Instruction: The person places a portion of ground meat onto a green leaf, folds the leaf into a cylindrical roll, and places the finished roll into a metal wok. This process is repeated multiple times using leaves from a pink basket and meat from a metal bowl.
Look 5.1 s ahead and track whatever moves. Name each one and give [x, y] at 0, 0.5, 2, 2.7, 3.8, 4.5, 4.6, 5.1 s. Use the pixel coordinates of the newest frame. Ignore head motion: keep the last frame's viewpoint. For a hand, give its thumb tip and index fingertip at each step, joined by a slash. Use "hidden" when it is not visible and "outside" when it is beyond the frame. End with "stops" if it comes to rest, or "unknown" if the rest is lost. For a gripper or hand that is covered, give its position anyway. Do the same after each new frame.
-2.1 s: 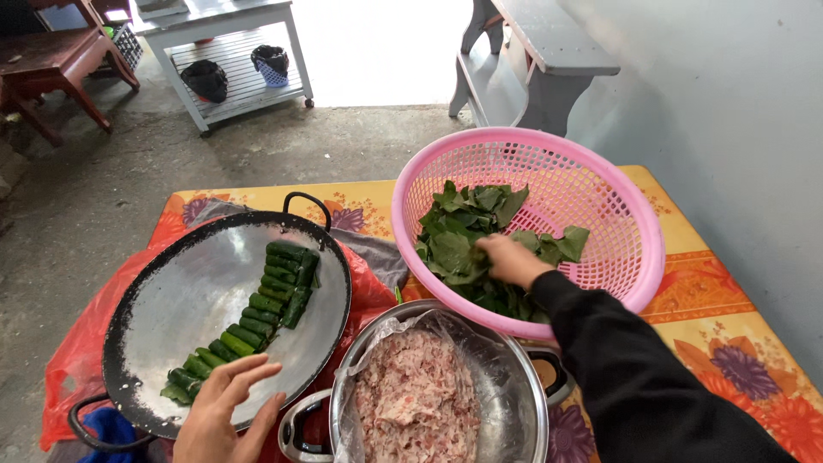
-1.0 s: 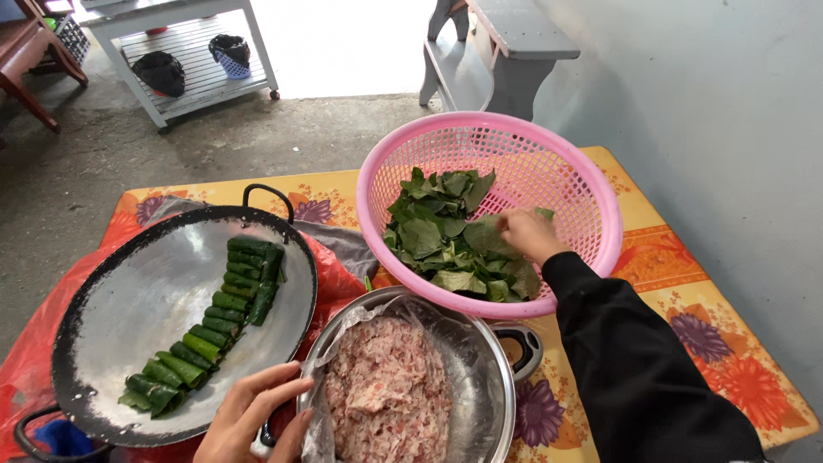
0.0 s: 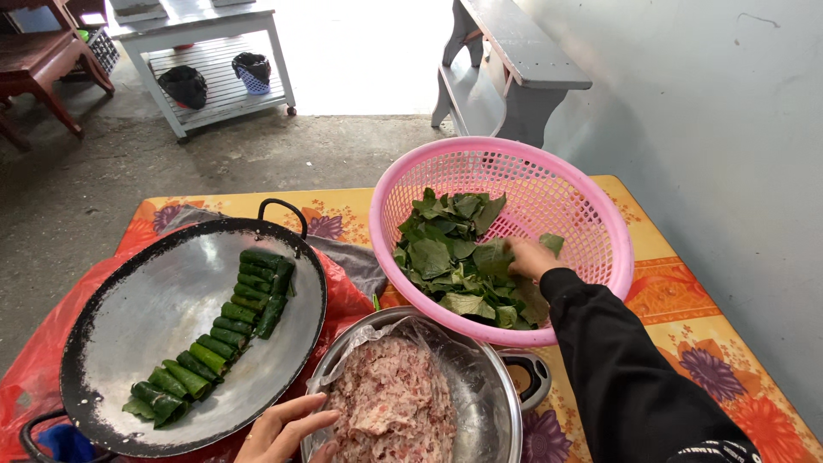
small green leaf: [494, 260] [447, 301] [300, 425] [311, 422] [315, 422] [349, 417] [362, 424] outside
portion of ground meat: hidden hidden hidden hidden hidden [418, 386] [406, 401] [373, 431]
left hand: [331, 448]/[341, 412] [398, 399]/[388, 363] [275, 427]/[269, 417] [286, 417]/[283, 404] [292, 416]/[285, 408] [329, 410]/[346, 398] [344, 410]/[361, 406] [359, 440]/[371, 417]
right hand: [515, 270]/[506, 253] [460, 302]/[463, 300] [400, 380]/[401, 347] [388, 382]/[384, 356] [400, 367]/[393, 357] [420, 391]/[411, 379] [419, 401]/[408, 393] [363, 457]/[338, 411]

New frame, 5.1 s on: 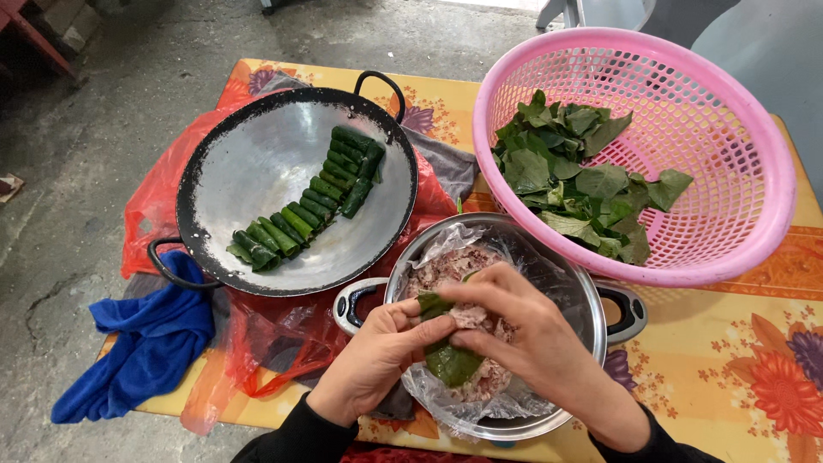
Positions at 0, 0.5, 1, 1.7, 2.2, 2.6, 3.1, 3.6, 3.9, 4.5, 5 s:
small green leaf: [447, 350] [447, 328] [442, 332] [439, 333] [434, 338] [439, 344] [439, 338] [443, 343] [440, 344] [432, 312] [439, 330]
portion of ground meat: [471, 315] [456, 316] [443, 322] [450, 324] [453, 327] [440, 322] [437, 319] [445, 326] [446, 320] [433, 307] [437, 311]
left hand: [452, 320]/[462, 304] [447, 341]/[459, 296] [451, 350]/[460, 295] [431, 321]/[453, 302] [436, 322]/[455, 303] [430, 317]/[449, 312] [418, 321]/[438, 310] [424, 328]/[449, 310] [425, 322]/[451, 305] [450, 318]/[439, 295] [455, 319]/[450, 298]
right hand: [455, 336]/[439, 288] [463, 323]/[458, 301] [460, 319]/[454, 309] [436, 351]/[438, 295] [440, 345]/[435, 292] [440, 326]/[433, 302] [461, 330]/[452, 303] [443, 342]/[438, 304] [438, 352]/[431, 295] [455, 324]/[461, 308] [468, 331]/[449, 293]

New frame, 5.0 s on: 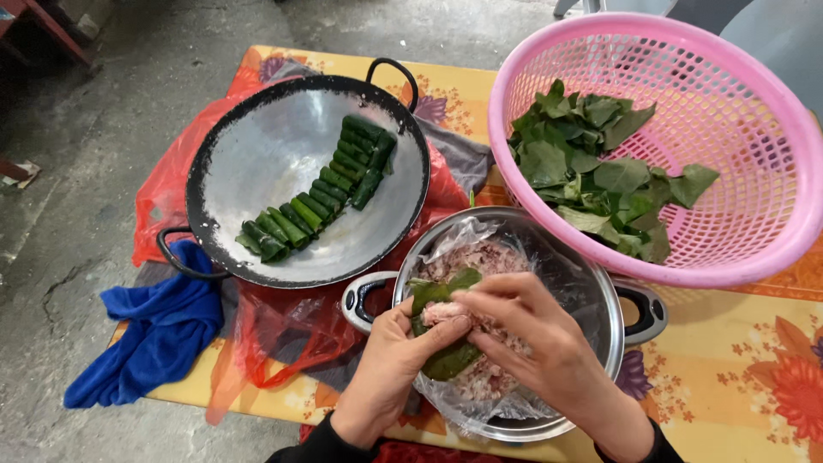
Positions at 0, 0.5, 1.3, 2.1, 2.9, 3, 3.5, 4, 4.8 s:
small green leaf: [446, 332] [443, 329] [448, 345] [452, 338] [454, 327] [454, 325] [450, 321] [448, 324] [469, 334]
portion of ground meat: [445, 313] [453, 307] [446, 322] [460, 317] [454, 308] [454, 305] [449, 298] [450, 301] [469, 312]
left hand: [463, 321]/[458, 298] [438, 318]/[457, 298] [432, 324]/[452, 314] [426, 324]/[455, 300] [448, 317]/[453, 288] [451, 315]/[452, 288] [442, 308]/[446, 287] [430, 317]/[446, 285] [465, 319]/[478, 293]
right hand: [476, 334]/[458, 294] [478, 332]/[468, 290] [436, 343]/[423, 294] [465, 339]/[459, 299] [465, 320]/[477, 305] [471, 314]/[476, 307] [493, 318]/[489, 313] [501, 310]/[490, 279] [485, 316]/[477, 283]

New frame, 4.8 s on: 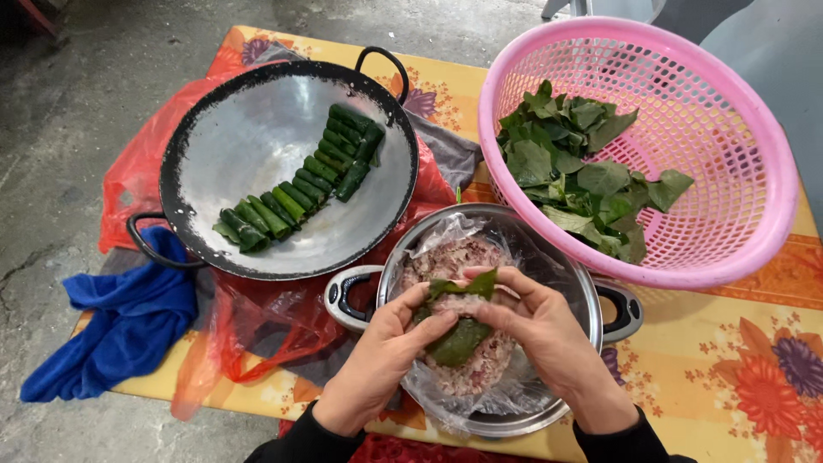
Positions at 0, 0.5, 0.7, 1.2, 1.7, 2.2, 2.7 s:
small green leaf: [457, 327] [463, 334] [459, 334] [456, 298] [460, 294] [454, 295] [320, 200]
left hand: [453, 312]/[466, 286] [452, 315]/[471, 298] [446, 307]/[461, 304] [475, 340]/[468, 289] [461, 302]/[436, 298] [453, 301]/[447, 286] [322, 195]/[323, 198]
right hand: [473, 309]/[465, 276] [483, 317]/[478, 306] [507, 320]/[473, 300] [482, 298]/[482, 289] [475, 307]/[482, 277] [470, 309]/[473, 283] [552, 291]/[567, 260]

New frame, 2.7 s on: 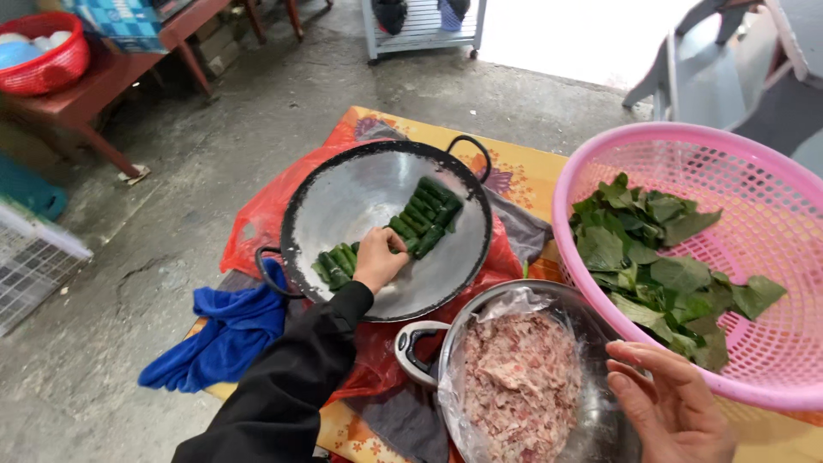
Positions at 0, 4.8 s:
left hand: [403, 252]/[403, 255] [586, 379]/[606, 369]
right hand: [615, 384]/[634, 355] [750, 246]/[735, 229]

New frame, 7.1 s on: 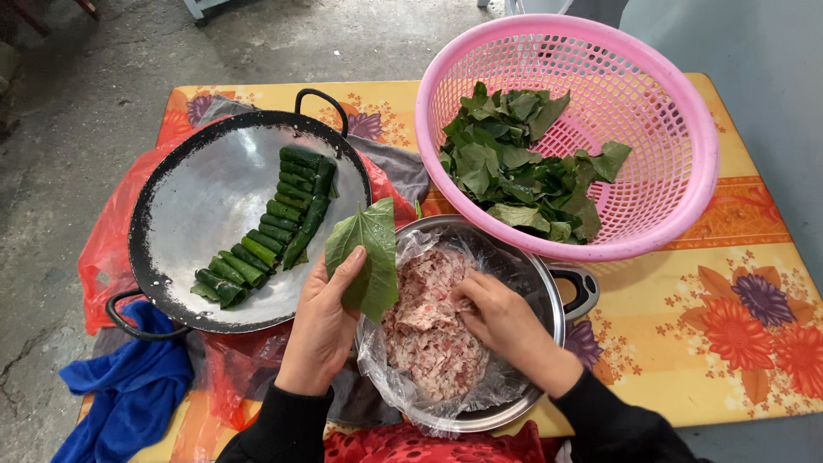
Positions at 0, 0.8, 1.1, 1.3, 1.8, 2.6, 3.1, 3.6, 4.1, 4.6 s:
broad pointed green leaf: [364, 258] [363, 259] [388, 259] [428, 293] [434, 308] [425, 308] [420, 306] [342, 257] [362, 275] [381, 277]
portion of ground meat: hidden hidden [465, 294] [430, 280] [422, 283] [423, 286] [414, 283] [339, 242] [356, 260] [374, 263]
left hand: [359, 250]/[364, 238] [351, 251]/[357, 236] [383, 273]/[391, 245] [430, 301]/[436, 270] [423, 291]/[431, 269] [410, 282]/[422, 282] [402, 277]/[416, 275] [319, 250]/[326, 244] [325, 258]/[340, 258] [356, 266]/[367, 264]
right hand: [460, 316]/[455, 303] [470, 329]/[466, 324] [471, 314]/[467, 293] [441, 289]/[430, 279] [432, 293]/[430, 282] [439, 287]/[429, 276] [433, 279]/[421, 266] [463, 251]/[435, 249] [411, 275]/[420, 274] [429, 277]/[433, 276]

